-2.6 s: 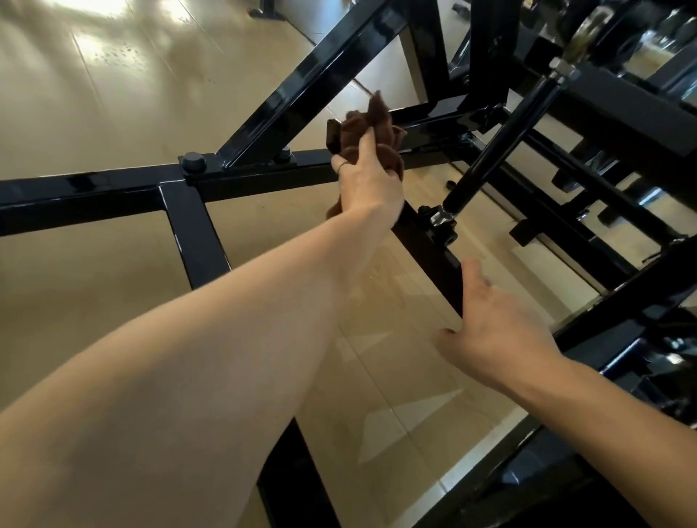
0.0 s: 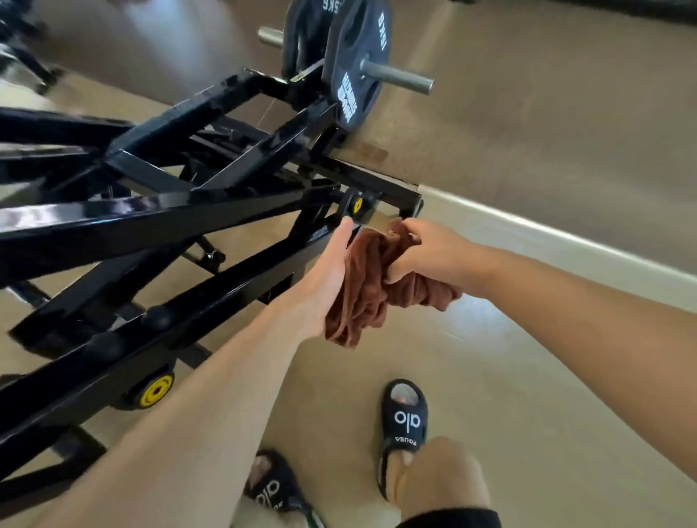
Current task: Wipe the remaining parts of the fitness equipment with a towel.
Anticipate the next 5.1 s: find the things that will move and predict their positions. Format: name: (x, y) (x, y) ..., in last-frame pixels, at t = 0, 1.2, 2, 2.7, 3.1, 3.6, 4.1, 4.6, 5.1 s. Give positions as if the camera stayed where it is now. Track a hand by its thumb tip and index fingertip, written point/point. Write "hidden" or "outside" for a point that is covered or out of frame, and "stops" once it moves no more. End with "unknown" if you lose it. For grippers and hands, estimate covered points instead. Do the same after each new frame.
brown towel: (379, 281) outside outside outside outside outside outside outside outside
left hand: (361, 226)/(396, 255) outside outside outside outside outside outside outside outside
right hand: (383, 276)/(387, 246) outside outside outside outside outside outside outside outside

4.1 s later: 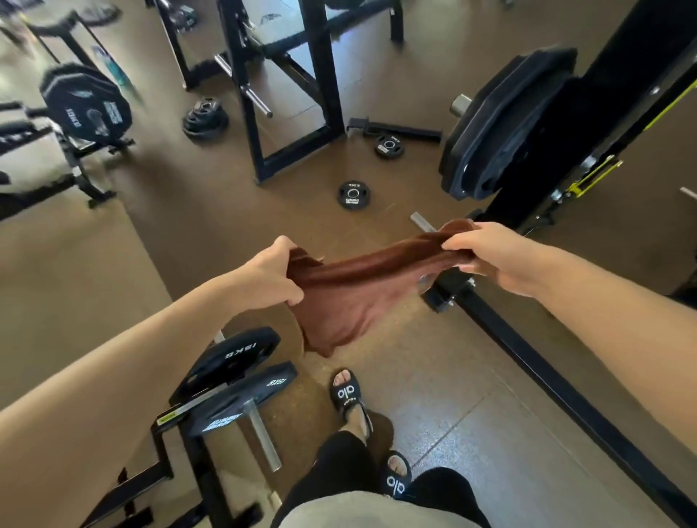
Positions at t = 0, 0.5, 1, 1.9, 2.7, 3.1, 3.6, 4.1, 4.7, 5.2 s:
brown towel: (359, 287) (312, 199) (272, 159) (151, 81) (95, 34) (54, 7) outside outside outside outside
left hand: (300, 296)/(300, 262) (260, 177)/(267, 185) (222, 151)/(230, 148) (106, 63)/(105, 70) (38, 39)/(43, 29) (15, 14)/(12, 13) outside outside outside outside
right hand: (440, 246)/(436, 245) (347, 172)/(348, 185) (322, 130)/(319, 123) (192, 66)/(194, 70) (122, 16)/(124, 17) outside outside outside outside outside

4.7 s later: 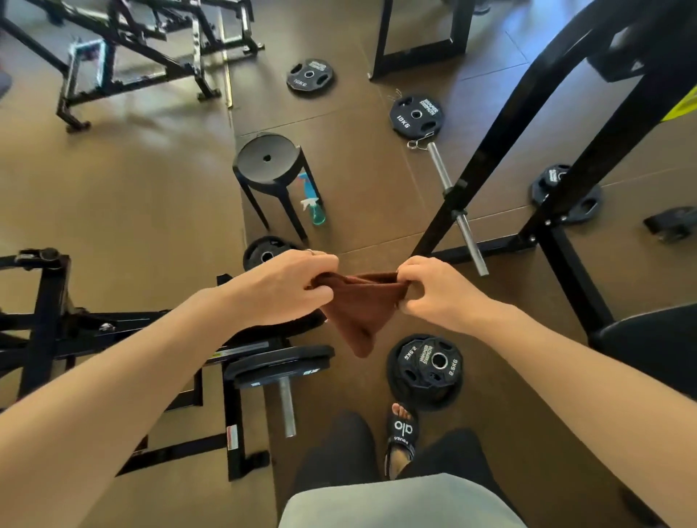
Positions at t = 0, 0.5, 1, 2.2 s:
brown towel: (362, 304) (338, 179) (313, 135) (259, 77)
left hand: (329, 284)/(324, 291) (297, 154)/(310, 158) (285, 96)/(266, 110) (236, 77)/(241, 83)
right hand: (396, 306)/(393, 296) (358, 145)/(359, 127) (307, 93)/(325, 96) (258, 64)/(262, 70)

